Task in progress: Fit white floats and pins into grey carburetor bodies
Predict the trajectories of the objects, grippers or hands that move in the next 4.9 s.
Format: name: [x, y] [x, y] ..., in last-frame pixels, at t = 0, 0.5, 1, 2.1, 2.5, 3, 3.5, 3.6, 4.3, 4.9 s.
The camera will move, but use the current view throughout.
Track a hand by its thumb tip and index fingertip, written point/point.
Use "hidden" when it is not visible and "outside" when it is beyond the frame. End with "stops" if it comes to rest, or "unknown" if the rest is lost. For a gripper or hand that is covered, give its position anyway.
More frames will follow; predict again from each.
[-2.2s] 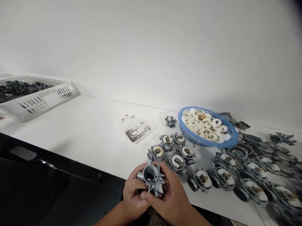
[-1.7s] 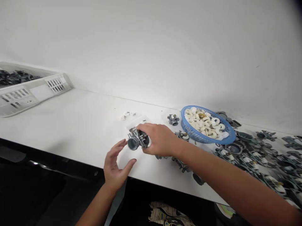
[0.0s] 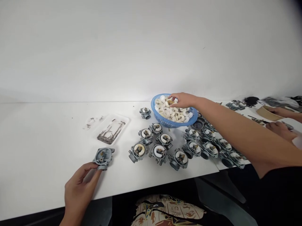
white plastic float: hidden hidden [167, 98] [111, 136] [94, 157] [85, 148] [89, 160] [90, 160] [103, 150] [105, 155]
left hand: [100, 168]/[95, 167] [101, 170]/[96, 169] [103, 170]/[97, 168] [98, 165]/[92, 161] [105, 163]/[100, 150] [89, 154]/[91, 145] [99, 156]/[97, 156] [97, 153]/[96, 157] [107, 153]/[108, 144] [105, 159]/[111, 149]
right hand: [169, 105]/[168, 98] [168, 111]/[169, 110] [169, 100]/[167, 98] [104, 136]/[105, 143] [90, 164]/[97, 162] [114, 188]/[109, 163] outside/[127, 221] [135, 224]/[129, 221] [146, 197]/[143, 203] [139, 198]/[137, 203]

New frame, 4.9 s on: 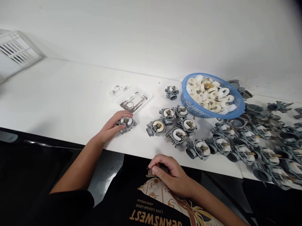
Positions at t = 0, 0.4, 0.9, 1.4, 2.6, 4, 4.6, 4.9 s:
thin metal pin: hidden hidden hidden hidden hidden hidden [142, 110] [148, 125]
left hand: [126, 125]/[132, 118] [128, 130]/[128, 118] [128, 131]/[128, 119] [129, 131]/[127, 117] [127, 131]/[127, 120] [128, 126]/[126, 115] [128, 127]/[127, 116] [127, 129]/[126, 117]
right hand: [151, 166]/[148, 169] [126, 156]/[123, 142] [132, 147]/[133, 135] [132, 149]/[132, 138] [136, 105]/[131, 103] [139, 96]/[145, 99] [151, 115]/[158, 117] [153, 127]/[163, 134]

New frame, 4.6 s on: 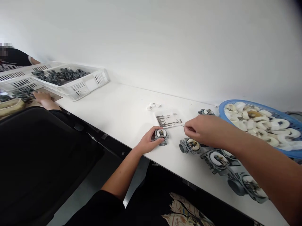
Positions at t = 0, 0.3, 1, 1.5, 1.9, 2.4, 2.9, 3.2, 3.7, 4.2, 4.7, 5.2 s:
grey carburetor body: [161, 136] [160, 136] [160, 139] [160, 140] [161, 140] [161, 142] [161, 144] stops
white plastic float: [161, 133] [160, 133] [160, 135] [160, 137] [161, 137] [162, 139] [162, 140] stops
thin metal pin: [183, 126] [188, 140] [170, 157] [164, 145] [167, 142] stops
left hand: [164, 139]/[162, 129] [163, 140]/[162, 130] [163, 141]/[162, 130] [163, 143]/[164, 131] [163, 145]/[164, 130] [163, 146]/[165, 134] [164, 146]/[166, 135] [164, 147]/[166, 135] [164, 148]/[167, 134] [165, 148]/[167, 136] [165, 149]/[167, 135] [164, 148]/[166, 134]
right hand: [190, 132]/[199, 134] [193, 142]/[204, 151] [175, 160]/[171, 153] [166, 148]/[163, 144] [168, 145]/[165, 142] stops

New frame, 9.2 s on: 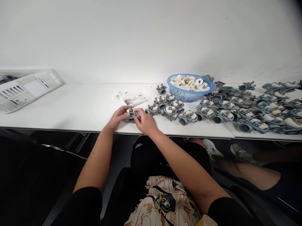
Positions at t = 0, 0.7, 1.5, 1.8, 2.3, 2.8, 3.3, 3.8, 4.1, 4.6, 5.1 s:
grey carburetor body: [132, 116] [131, 115] [157, 132] [177, 140] [230, 145] [298, 127] [206, 88] [200, 87] [198, 91] [196, 97] [197, 98]
white plastic float: [132, 112] [131, 112] [158, 127] [178, 135] [232, 140] outside [207, 82] [201, 84] [198, 88] [196, 94] [197, 97]
left hand: [131, 114]/[132, 108] [136, 119]/[132, 107] [154, 138]/[155, 120] [172, 148]/[179, 128] [227, 156]/[231, 128] [193, 156]/[228, 156] [181, 133]/[177, 106] [206, 94]/[198, 82] [198, 98]/[198, 86] [195, 103]/[196, 92] [195, 106]/[193, 96]
right hand: [134, 116]/[134, 113] [137, 116]/[133, 113] [156, 147]/[163, 120] [176, 159]/[180, 129] [234, 163]/[232, 132] [293, 140]/outside [206, 95]/[209, 82] [203, 97]/[196, 82] [198, 101]/[196, 86] [195, 105]/[193, 89] [196, 108]/[194, 91]

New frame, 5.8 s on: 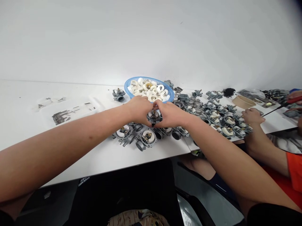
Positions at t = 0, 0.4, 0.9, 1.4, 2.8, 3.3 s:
left hand: [152, 126]/[147, 115] [150, 127]/[144, 118] [148, 127]/[145, 118] [147, 116]/[148, 117] stops
right hand: [156, 126]/[154, 110] [155, 129]/[152, 112] [153, 128]/[149, 111] [154, 123]/[149, 115] [155, 120]/[149, 117] [155, 120]/[148, 116]

